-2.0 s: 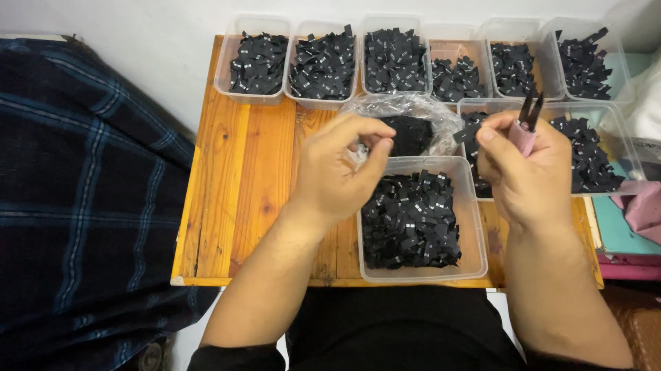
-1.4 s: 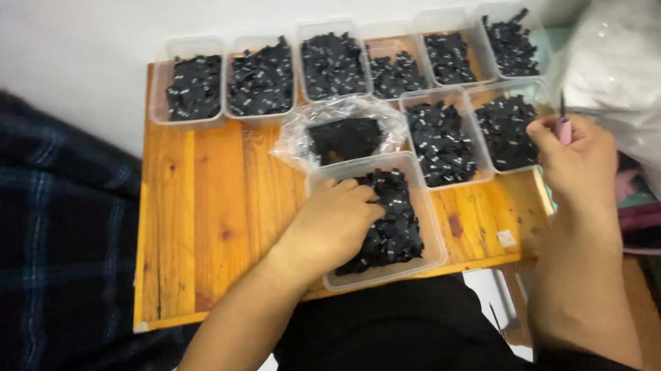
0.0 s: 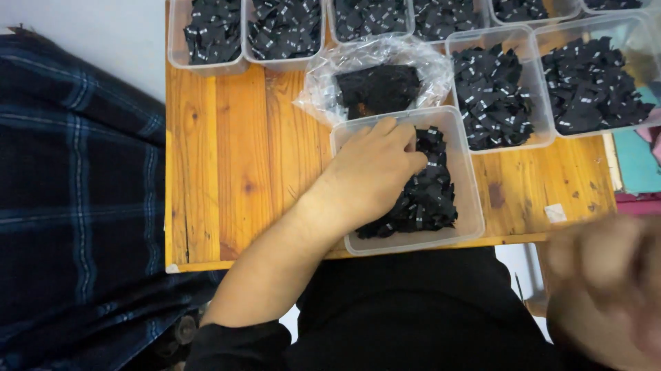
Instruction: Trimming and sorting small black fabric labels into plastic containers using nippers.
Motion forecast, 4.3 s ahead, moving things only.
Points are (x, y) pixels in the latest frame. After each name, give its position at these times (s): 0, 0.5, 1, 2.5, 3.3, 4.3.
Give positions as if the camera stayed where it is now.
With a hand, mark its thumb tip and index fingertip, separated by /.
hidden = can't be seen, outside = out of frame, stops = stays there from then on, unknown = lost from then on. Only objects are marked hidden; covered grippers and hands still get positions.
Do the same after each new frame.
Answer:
pink-handled thread nippers: hidden (518, 165) (489, 175) (531, 154) (521, 151) (489, 150)
small black fabric label: hidden hidden (430, 182) (454, 164) (451, 162) hidden
left hand: (397, 168)/(406, 175) (423, 184)/(441, 143) (431, 192)/(443, 105) (430, 170)/(437, 124) (430, 163)/(445, 157) (440, 173)/(446, 165)
right hand: (660, 325)/(652, 322) (464, 173)/(458, 163) (442, 181)/(443, 182) (474, 158)/(476, 155) (469, 158)/(467, 159) (452, 163)/(440, 154)

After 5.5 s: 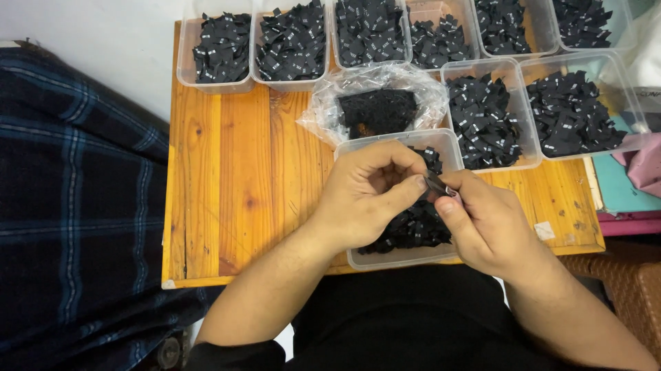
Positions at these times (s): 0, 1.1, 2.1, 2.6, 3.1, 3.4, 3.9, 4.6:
pink-handled thread nippers: (443, 189) (487, 182) (619, 151) (533, 179) (475, 188) (484, 177) (481, 179) (479, 168)
small black fabric label: (427, 182) (442, 183) hidden hidden hidden hidden hidden hidden
small black fabric label: hidden hidden hidden hidden (421, 190) (426, 186) (405, 169) (427, 178)
left hand: (423, 179)/(423, 183) (437, 184)/(441, 179) (400, 197)/(397, 207) (414, 195)/(418, 181) (419, 198)/(422, 184) (415, 195)/(423, 180) (406, 181)/(415, 156) (415, 185)/(425, 149)
right hand: (445, 202)/(435, 188) (448, 185)/(449, 181) (589, 141)/(591, 141) (479, 186)/(478, 168) (439, 191)/(438, 193) (448, 181)/(445, 184) (447, 182)/(442, 179) (439, 170)/(441, 176)

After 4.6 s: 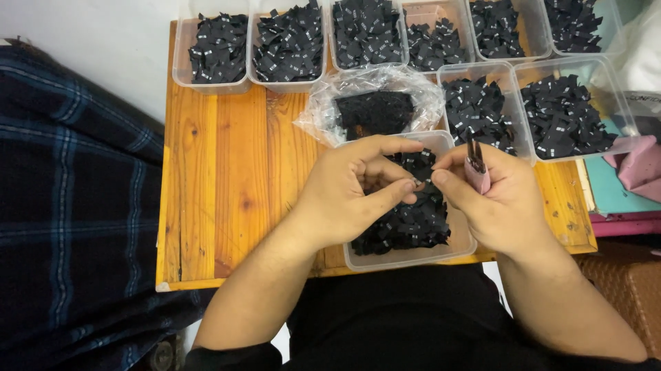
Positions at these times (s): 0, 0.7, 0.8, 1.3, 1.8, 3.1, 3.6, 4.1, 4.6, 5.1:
pink-handled thread nippers: (476, 169) (465, 165) (475, 170) (481, 168) (502, 150) (523, 135) (524, 148) (481, 186) (483, 175) (476, 168)
small black fabric label: (424, 178) (427, 178) (427, 178) (427, 179) (440, 164) hidden hidden hidden hidden hidden
left hand: (413, 185)/(423, 150) (424, 188)/(429, 181) (420, 183)/(422, 172) (423, 192)/(426, 174) (406, 168)/(412, 161) (371, 203)/(393, 208) (399, 219)/(405, 231) (422, 190)/(424, 187) (421, 190)/(426, 191) (426, 185)/(427, 180)
right hand: (437, 171)/(438, 176) (433, 178)/(431, 182) (436, 176)/(434, 174) (439, 174)/(441, 175) (457, 156)/(458, 160) (504, 134)/(498, 128) (488, 144)/(483, 134) (444, 192)/(441, 178) (443, 180)/(444, 179) (437, 177)/(439, 177)

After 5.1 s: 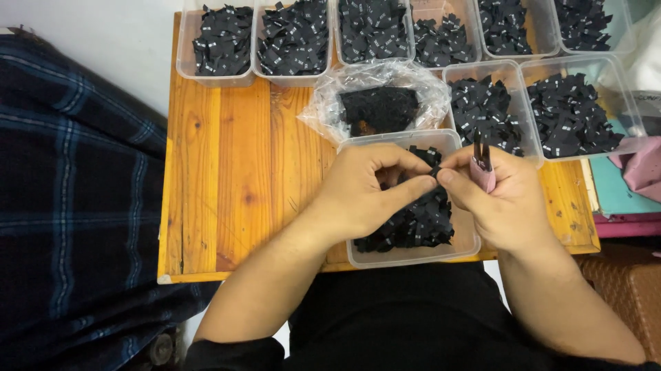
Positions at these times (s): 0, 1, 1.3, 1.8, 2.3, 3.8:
pink-handled thread nippers: (481, 165) (490, 161) (486, 163) (443, 173) (438, 174) (548, 151)
small black fabric label: (435, 172) (435, 170) (431, 168) (422, 160) (425, 160) hidden
left hand: (431, 181)/(432, 176) (430, 177)/(429, 178) (431, 173)/(433, 169) (414, 162)/(414, 162) (416, 165)/(415, 167) (380, 203)/(404, 204)
right hand: (442, 173)/(444, 174) (447, 165)/(447, 168) (444, 164)/(444, 166) (445, 185)/(427, 177) (439, 185)/(430, 179) (528, 137)/(532, 135)

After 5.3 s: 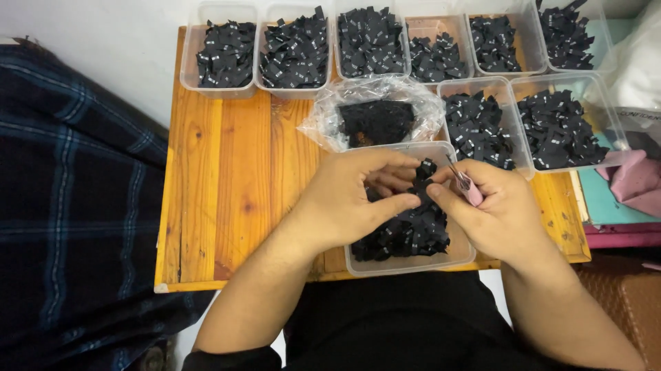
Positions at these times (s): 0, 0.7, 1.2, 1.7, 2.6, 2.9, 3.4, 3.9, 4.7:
pink-handled thread nippers: (466, 184) (482, 186) (492, 178) (490, 175) (481, 183) (473, 174) (478, 186) (475, 190) (442, 184)
small black fabric label: (420, 189) (425, 175) (435, 179) (434, 178) (430, 182) (429, 169) (426, 190) (427, 193) (423, 170)
left hand: (417, 197)/(421, 167) (417, 179)/(421, 161) (418, 186)/(427, 163) (424, 185)/(429, 165) (423, 184)/(426, 157) (427, 179)/(422, 167) (420, 198)/(417, 201) (424, 206)/(424, 202) (417, 174)/(417, 167)
right hand: (433, 188)/(435, 187) (446, 185)/(440, 172) (449, 173)/(450, 173) (447, 177)/(449, 179) (445, 183)/(444, 188) (437, 179)/(435, 175) (434, 193)/(433, 183) (436, 196)/(435, 194) (443, 191)/(425, 190)

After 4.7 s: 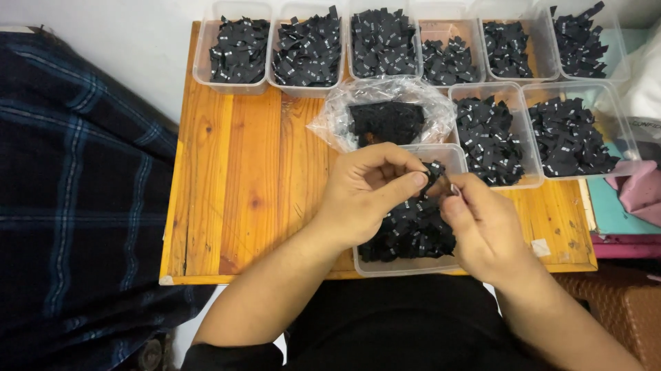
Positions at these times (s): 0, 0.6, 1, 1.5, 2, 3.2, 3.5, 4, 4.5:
pink-handled thread nippers: (450, 187) (440, 189) (438, 189) (448, 181) (457, 176) (548, 155) (549, 146) (510, 123) (421, 36)
left hand: (427, 175)/(426, 168) (428, 182)/(427, 176) (427, 183)/(426, 178) (428, 183)/(430, 177) (428, 179)/(432, 168) (389, 211)/(417, 209) (414, 202)/(427, 188) (414, 188)/(419, 166) (407, 181)/(417, 165)
right hand: (452, 194)/(432, 192) (443, 194)/(427, 194) (440, 196)/(426, 198) (456, 188)/(434, 200) (456, 187)/(435, 190) (507, 154)/(505, 165) (507, 147)/(509, 161) (466, 116)/(467, 128) (408, 49)/(419, 62)

